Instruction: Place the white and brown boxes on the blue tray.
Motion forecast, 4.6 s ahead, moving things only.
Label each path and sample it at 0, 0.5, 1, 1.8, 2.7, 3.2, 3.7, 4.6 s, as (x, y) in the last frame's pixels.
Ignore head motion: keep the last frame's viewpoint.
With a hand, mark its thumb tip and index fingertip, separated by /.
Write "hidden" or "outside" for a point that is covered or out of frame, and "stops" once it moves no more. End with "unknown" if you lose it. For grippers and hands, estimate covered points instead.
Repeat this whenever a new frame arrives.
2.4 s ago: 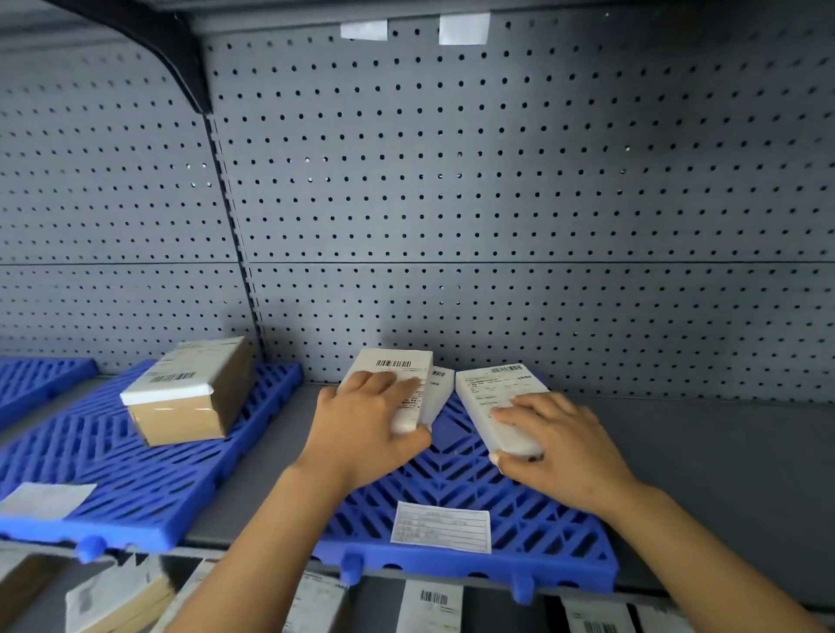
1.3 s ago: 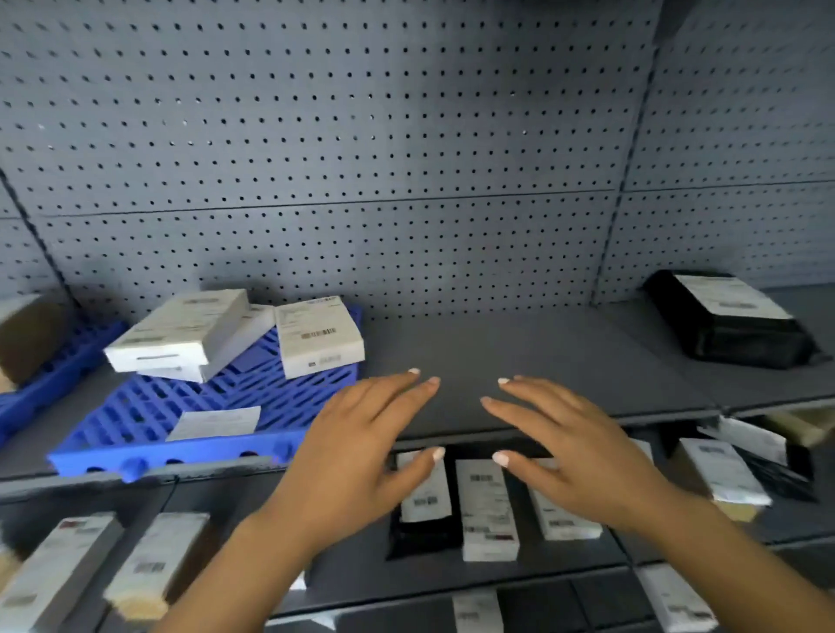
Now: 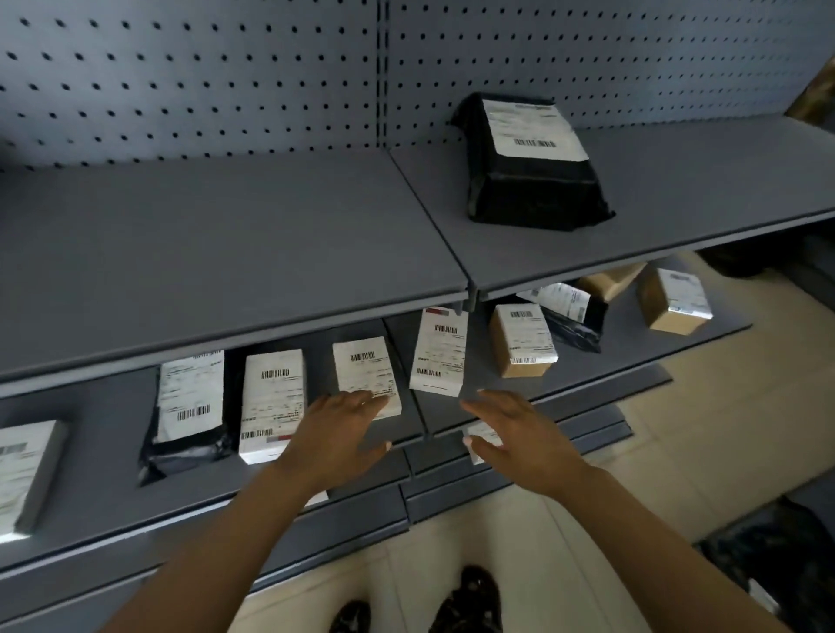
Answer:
flat white box: (367, 375) (367, 375) (367, 375) (374, 388) (276, 500) outside hidden outside
white box with red-marked label: (440, 350) (440, 350) (440, 350) (453, 355) (410, 405) (181, 585) outside outside
left hand: (393, 439)/(389, 389) (421, 427)/(394, 388) (416, 434)/(385, 393) (412, 403)/(390, 370) (348, 535)/(315, 493) outside unknown
right hand: (467, 435)/(462, 395) (489, 391)/(470, 362) (459, 412)/(438, 375) (435, 402)/(426, 369) (446, 479)/(406, 452) outside unknown

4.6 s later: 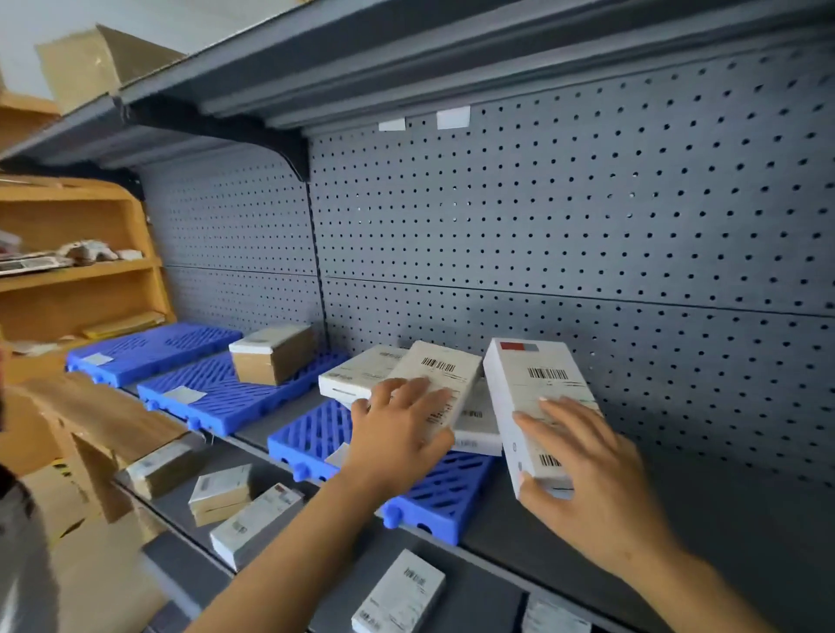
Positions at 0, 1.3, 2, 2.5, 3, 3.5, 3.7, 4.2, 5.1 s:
flat white box: (425, 389) (455, 393) stops
white box with red-marked label: (541, 407) (192, 379) outside (59, 340) (88, 318) (138, 320) (159, 331) (166, 329) (164, 336)
left hand: (451, 429)/(450, 388) (212, 468)/(184, 356) outside (58, 383)/(48, 338) (77, 353)/(80, 313) (126, 348)/(142, 313) (146, 352)/(168, 321) (153, 350)/(176, 321) (83, 411)/(105, 387)
right hand: (527, 479)/(517, 420) (166, 450)/(183, 384) (7, 442)/outside (72, 381)/(55, 347) (88, 351)/(86, 327) (129, 343)/(133, 322) (149, 347)/(156, 328) (157, 346)/(166, 327) (93, 420)/(108, 402)

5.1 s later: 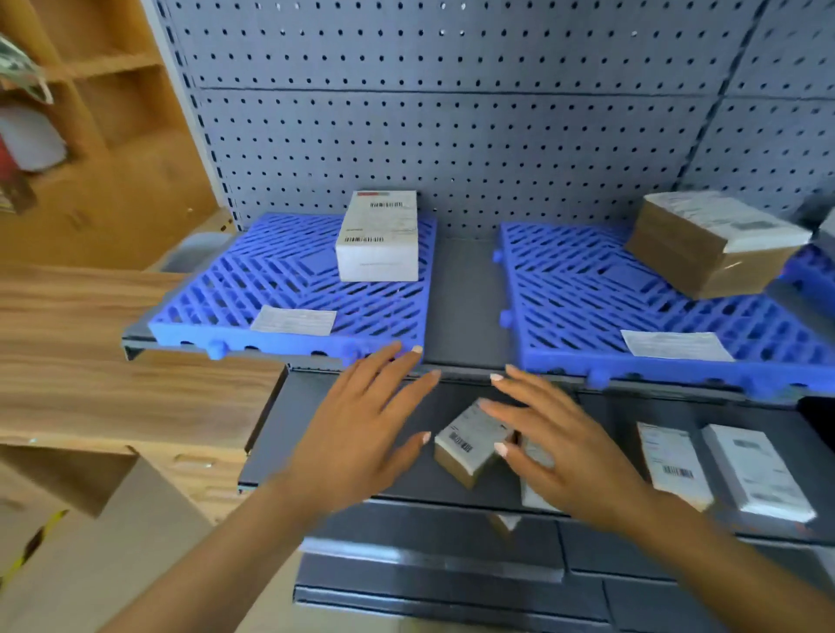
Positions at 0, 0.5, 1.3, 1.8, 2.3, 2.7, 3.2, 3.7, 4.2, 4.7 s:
brown box with white label: (336, 443) (336, 443) (336, 443) (338, 436) (339, 453) (373, 469) (466, 517) (585, 467) (596, 285) (585, 230)
brown box with white label: (471, 441) (471, 441) (471, 441) (467, 457) (461, 478) (487, 501) (635, 600) outside outside (812, 230)
left hand: (425, 427)/(430, 368) (455, 493)/(453, 436) (349, 483)/(344, 438) (360, 468)/(360, 428) (355, 484)/(358, 455) (380, 523)/(388, 482) outside/(508, 575) outside/(721, 588) (683, 379)/(690, 310) (648, 253)/(652, 217)
right hand: (497, 436)/(479, 395) (536, 502)/(513, 473) (446, 467)/(447, 423) (436, 498)/(434, 443) (420, 511)/(426, 480) (446, 546)/(452, 500) outside/(617, 594) outside outside (785, 285)/(828, 212)

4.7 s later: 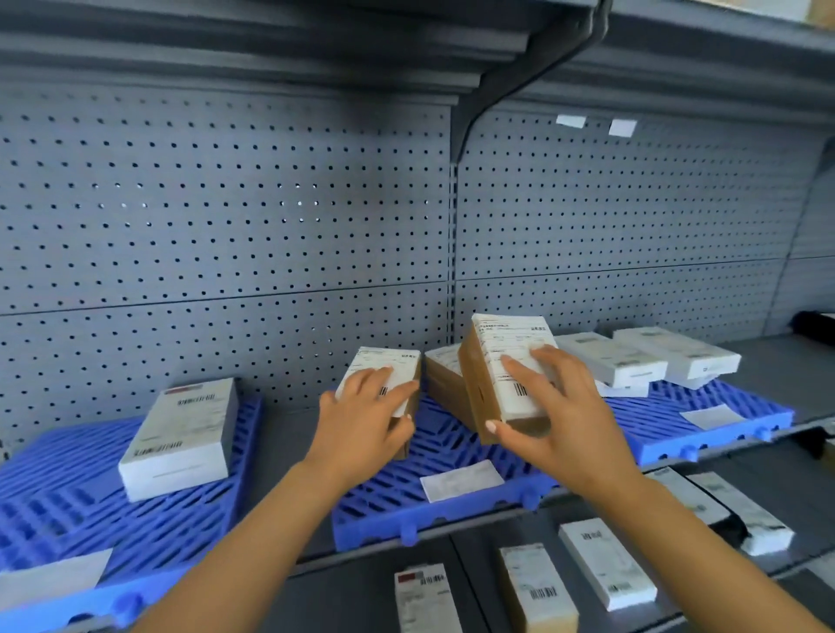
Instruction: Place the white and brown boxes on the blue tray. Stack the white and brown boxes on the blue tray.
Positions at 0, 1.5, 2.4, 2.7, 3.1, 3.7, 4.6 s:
brown box with white label: (509, 373) (486, 329) stops
white box with red-marked label: (427, 600) (427, 600) (427, 600) (427, 600) (427, 600) (427, 600) (439, 616)
left hand: (408, 414)/(417, 378) (490, 348)/(456, 289) (590, 489)/(582, 435) (661, 551)/(650, 494) (666, 604)/(641, 554) outside/(507, 602) outside
right hand: (492, 423)/(504, 365) (505, 357)/(522, 297) (619, 499)/(613, 440) (681, 557)/(668, 495) (716, 611)/(686, 551) outside/(564, 587) (546, 628)/(536, 590)

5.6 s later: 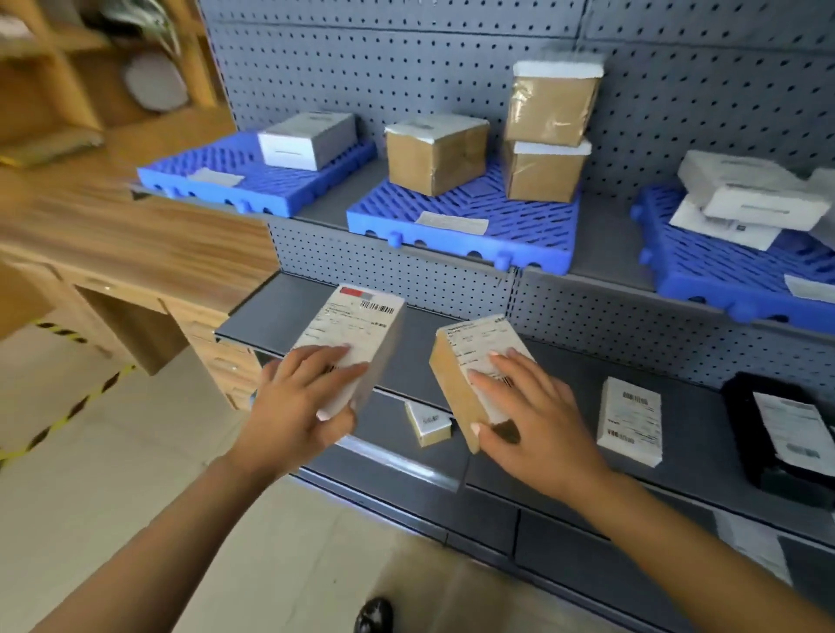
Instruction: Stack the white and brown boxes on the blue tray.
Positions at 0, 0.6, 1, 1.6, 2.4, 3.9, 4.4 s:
white box with red-marked label: (347, 343) (126, 249) (24, 145) (140, 87) (202, 102) (213, 101) (213, 101)
brown box with white label: (483, 378) (273, 247) (154, 155) (206, 70) (222, 69) (396, 42) (380, 40)
left hand: (358, 409)/(363, 369) (158, 316)/(165, 270) (63, 211)/(80, 174) (155, 128)/(177, 110) (213, 118)/(244, 117) (399, 89)/(406, 25) (377, 108)/(396, 54)
right hand: (476, 423)/(470, 375) (300, 305)/(291, 240) (185, 211)/(199, 163) (226, 118)/(241, 83) (238, 110)/(260, 85) (394, 75)/(420, 40) (403, 135)/(438, 99)

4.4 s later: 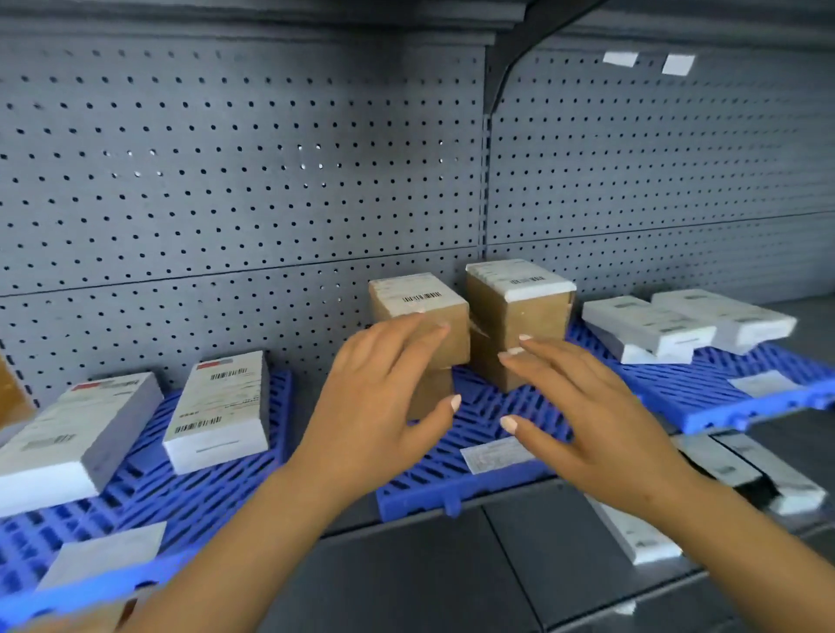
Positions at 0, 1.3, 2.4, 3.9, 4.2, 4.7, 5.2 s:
long white box with label: (776, 474) (776, 474) (776, 474) (798, 461) (820, 451) (790, 493) (804, 498)
left hand: (452, 391)/(438, 325) outside outside/(824, 475) outside/(788, 514) (811, 531)/(751, 509) (701, 552)/(670, 519) (693, 540)/(666, 524)
right hand: (504, 413)/(498, 355) outside outside (813, 502)/(780, 465) outside/(806, 465) (815, 548)/(775, 509) (828, 550)/(789, 508)

